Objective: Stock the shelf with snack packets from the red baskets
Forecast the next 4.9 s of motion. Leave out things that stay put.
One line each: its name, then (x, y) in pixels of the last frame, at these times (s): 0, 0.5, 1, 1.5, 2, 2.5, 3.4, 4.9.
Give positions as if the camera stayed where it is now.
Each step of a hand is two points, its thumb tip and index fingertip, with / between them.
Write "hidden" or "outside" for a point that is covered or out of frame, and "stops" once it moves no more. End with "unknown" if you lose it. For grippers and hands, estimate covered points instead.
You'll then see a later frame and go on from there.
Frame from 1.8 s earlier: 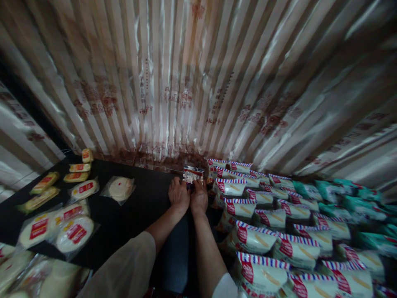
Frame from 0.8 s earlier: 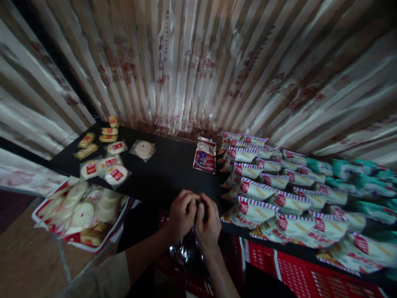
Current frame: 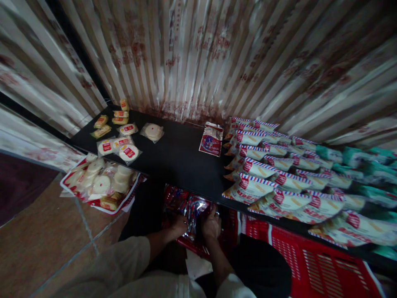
red and silver foil snack packet: (195, 215) (197, 215) (194, 211) (191, 197) (184, 201) (200, 174) (206, 164) (207, 159)
left hand: (188, 228)/(191, 226) (185, 228)/(189, 223) (190, 226)/(191, 220) (175, 204)/(180, 197) (181, 182)/(189, 179) (193, 164)/(195, 158) (211, 153)/(210, 153) (204, 154)/(209, 152)
right hand: (206, 215)/(214, 206) (208, 219)/(207, 218) (205, 208)/(200, 207) (207, 197)/(224, 184) (189, 192)/(185, 193) (208, 169)/(206, 169) (207, 162)/(211, 157) (207, 161)/(210, 153)

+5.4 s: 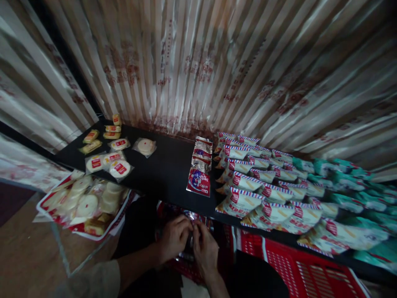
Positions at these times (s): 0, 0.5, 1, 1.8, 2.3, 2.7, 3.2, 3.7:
red and silver foil snack packet: hidden (187, 230) (187, 231) (187, 243) (182, 207) (192, 187) (198, 188) (198, 189)
right hand: (196, 227)/(193, 222) (195, 229)/(199, 220) (194, 232)/(193, 230) (197, 245)/(195, 238) (189, 221)/(192, 207) (197, 198)/(204, 187) (204, 198)/(205, 189) (205, 201)/(206, 191)

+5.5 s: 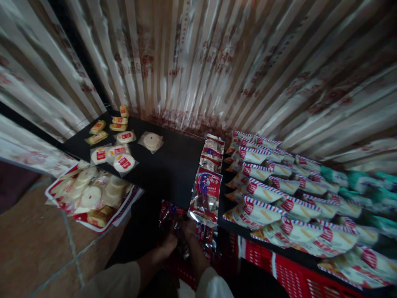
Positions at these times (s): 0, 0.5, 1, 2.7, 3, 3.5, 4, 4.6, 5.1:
red and silver foil snack packet: hidden (178, 233) (176, 243) (200, 181) (213, 155) (215, 148) (216, 148) (218, 147) (215, 149)

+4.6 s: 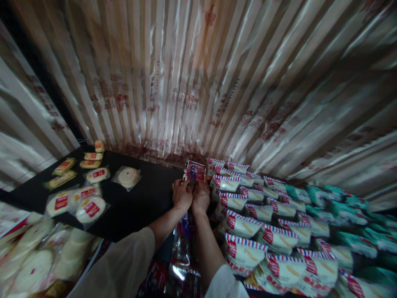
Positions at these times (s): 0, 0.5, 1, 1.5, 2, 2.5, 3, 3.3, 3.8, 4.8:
red and silver foil snack packet: hidden hidden outside outside outside outside (190, 225) (195, 205) (194, 191) (194, 196)
left hand: (187, 189)/(190, 183) (172, 277)/(185, 273) outside outside outside outside (180, 227)/(187, 212) (184, 208)/(189, 194) (186, 202)/(187, 192) (188, 205)/(189, 194)
right hand: (197, 187)/(196, 181) (191, 264)/(187, 243) outside/(174, 294) outside outside outside/(174, 290) (200, 230)/(201, 213) (199, 210)/(202, 197) (199, 206)/(199, 197) (196, 205)/(197, 194)

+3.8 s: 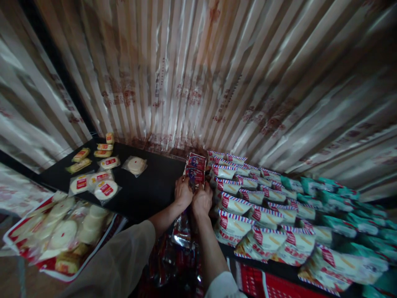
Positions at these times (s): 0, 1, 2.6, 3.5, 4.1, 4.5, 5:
red and silver foil snack packet: (195, 175) (195, 180) (187, 192) stops
red and silver foil snack packet: hidden hidden (173, 270) (174, 287) (177, 262) (192, 209) (189, 205)
left hand: (187, 187)/(189, 179) (189, 189)/(191, 180) (164, 278)/(169, 258) outside/(165, 294) (167, 264)/(168, 267) (180, 219)/(185, 217) (180, 217)/(181, 203)
right hand: (199, 190)/(200, 183) (196, 190)/(198, 182) (188, 256)/(185, 258) (189, 272)/(182, 267) (195, 240)/(192, 222) (187, 218)/(188, 201) (186, 209)/(188, 198)

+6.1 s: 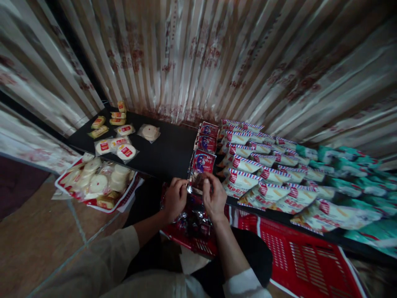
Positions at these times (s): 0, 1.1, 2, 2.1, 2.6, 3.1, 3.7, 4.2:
red and silver foil snack packet: hidden (185, 213) (180, 214) (182, 210) (196, 162) (210, 134) stops
left hand: (183, 187)/(189, 185) (181, 222)/(184, 220) (179, 217)/(179, 213) (180, 211)/(179, 208) (194, 160)/(192, 152) (207, 136)/(206, 131) stops
right hand: (206, 182)/(203, 174) (195, 218)/(189, 211) (190, 210)/(185, 207) (192, 206)/(189, 199) (207, 165)/(206, 157) (216, 142)/(215, 135) (211, 140)/(213, 134) (212, 142)/(211, 137)

